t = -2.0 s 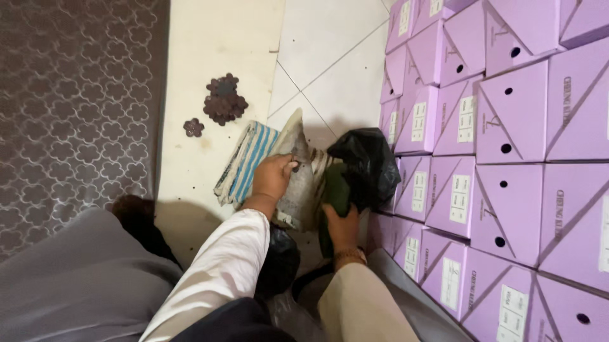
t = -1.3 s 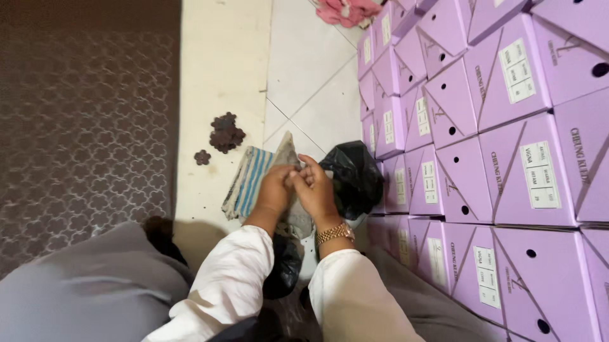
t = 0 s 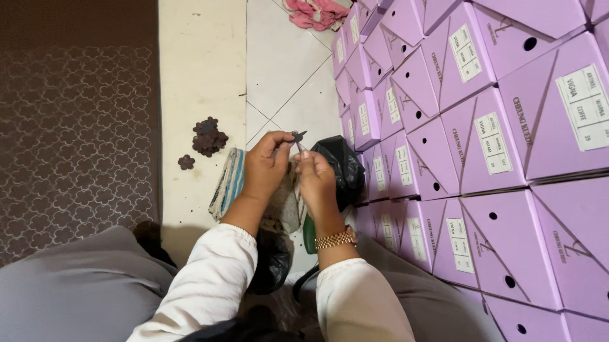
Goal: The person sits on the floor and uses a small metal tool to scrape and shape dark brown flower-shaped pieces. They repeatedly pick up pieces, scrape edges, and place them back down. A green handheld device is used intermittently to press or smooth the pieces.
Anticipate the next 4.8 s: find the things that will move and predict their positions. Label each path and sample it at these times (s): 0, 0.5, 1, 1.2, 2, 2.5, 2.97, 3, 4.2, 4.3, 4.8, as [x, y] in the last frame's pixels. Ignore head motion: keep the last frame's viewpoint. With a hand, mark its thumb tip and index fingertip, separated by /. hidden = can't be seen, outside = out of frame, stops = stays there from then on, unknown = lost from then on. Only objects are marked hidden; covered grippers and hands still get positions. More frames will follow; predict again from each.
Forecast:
thin metal punch tool: [301, 149] [303, 142] [287, 160] [297, 157] [345, 144] [345, 145] [342, 144] [342, 144] [341, 147] [332, 147] [321, 153]
dark brown flower-shaped pieces: [298, 136] [302, 130] [280, 121] [281, 112] [314, 135] [316, 132] [314, 133] stops
left hand: [288, 143]/[289, 138] [290, 137]/[289, 132] [275, 126]/[270, 122] [276, 121]/[268, 114] [308, 142]/[313, 133] [309, 139]/[303, 138] [309, 138]/[310, 136] [309, 138]/[310, 136] [305, 134]/[308, 135] [304, 133]/[307, 134] [310, 140]/[305, 140]
right hand: [305, 154]/[295, 157] [302, 149]/[304, 146] [285, 167]/[281, 167] [294, 161]/[293, 160] [324, 135]/[321, 139] [326, 136]/[325, 140] [324, 136]/[321, 141] [324, 136]/[321, 141] [320, 139]/[324, 136] [317, 139]/[322, 132] [313, 145]/[317, 135]

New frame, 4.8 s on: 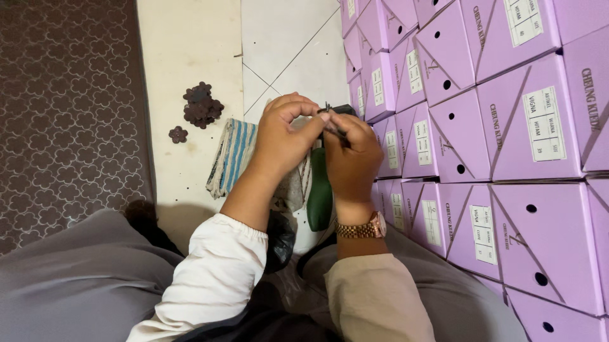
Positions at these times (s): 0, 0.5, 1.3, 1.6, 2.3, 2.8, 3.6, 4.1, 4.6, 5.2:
thin metal punch tool: [337, 134] [359, 123] [353, 129] [351, 132] [344, 136] [346, 137] [350, 127] [361, 119] [358, 120] [363, 120]
dark brown flower-shaped pieces: [324, 111] [328, 114] [320, 99] [332, 103] [325, 106] [323, 106] [323, 110] [331, 107] [324, 118] [330, 110]
left hand: [323, 117]/[316, 117] [319, 110]/[326, 105] [311, 98]/[313, 99] [324, 108]/[322, 106] [317, 108]/[318, 113] [316, 109]/[319, 111] [316, 109]/[320, 115] [325, 114]/[325, 113] [314, 111]/[318, 118] [323, 117]/[328, 115]
right hand: [327, 123]/[333, 112] [344, 115]/[335, 117] [343, 122]/[344, 118] [331, 118]/[334, 111] [325, 119]/[331, 115] [321, 120]/[326, 113] [334, 119]/[326, 116] [336, 119]/[331, 117] [340, 119]/[335, 110] [344, 113]/[333, 113]

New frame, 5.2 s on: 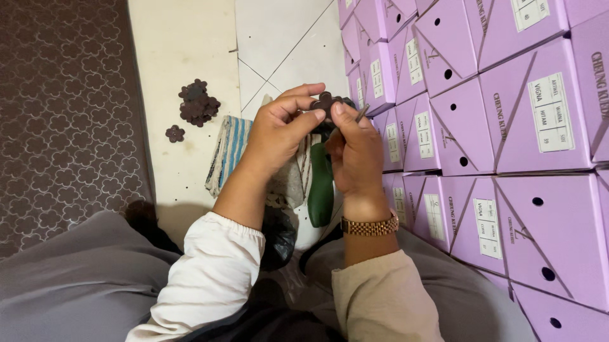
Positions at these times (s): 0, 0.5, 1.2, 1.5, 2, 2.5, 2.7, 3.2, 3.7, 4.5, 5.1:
thin metal punch tool: [361, 114] [339, 126] [340, 124] [340, 128] [341, 125] [351, 118] [355, 116] [358, 115] [353, 117] stops
dark brown flower-shaped pieces: [325, 105] [311, 104] [316, 109] [313, 110] [320, 109] [332, 106] [330, 107] [333, 111] [331, 119] [316, 117] [319, 114]
left hand: [319, 113]/[324, 110] [308, 104]/[312, 105] [308, 107]/[306, 99] [307, 110]/[306, 106] [311, 109]/[311, 103] [315, 109]/[319, 97] [316, 108]/[317, 93] [318, 119]/[323, 107] [323, 121]/[326, 117] [308, 113]/[320, 109] [311, 111]/[319, 108]
right hand: [341, 107]/[329, 108] [320, 117]/[318, 109] [321, 116]/[316, 100] [319, 119]/[316, 113] [325, 119]/[320, 108] [336, 113]/[326, 117] [341, 110]/[335, 115] [343, 111]/[334, 117] [342, 117]/[334, 121] [323, 116]/[326, 117] [327, 112]/[330, 116]

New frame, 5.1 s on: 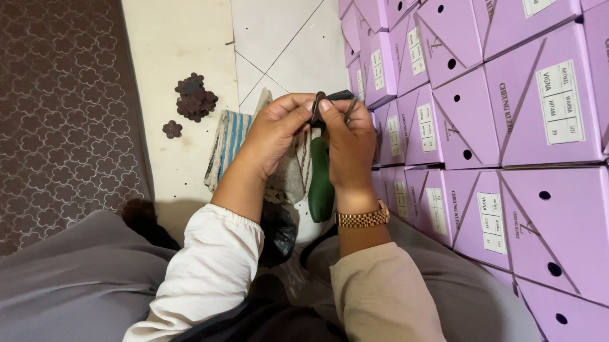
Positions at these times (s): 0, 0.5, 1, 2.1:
right hand: [327, 105]/[330, 109] [321, 107]/[315, 105] [318, 109]/[316, 107] [334, 102]/[330, 99]

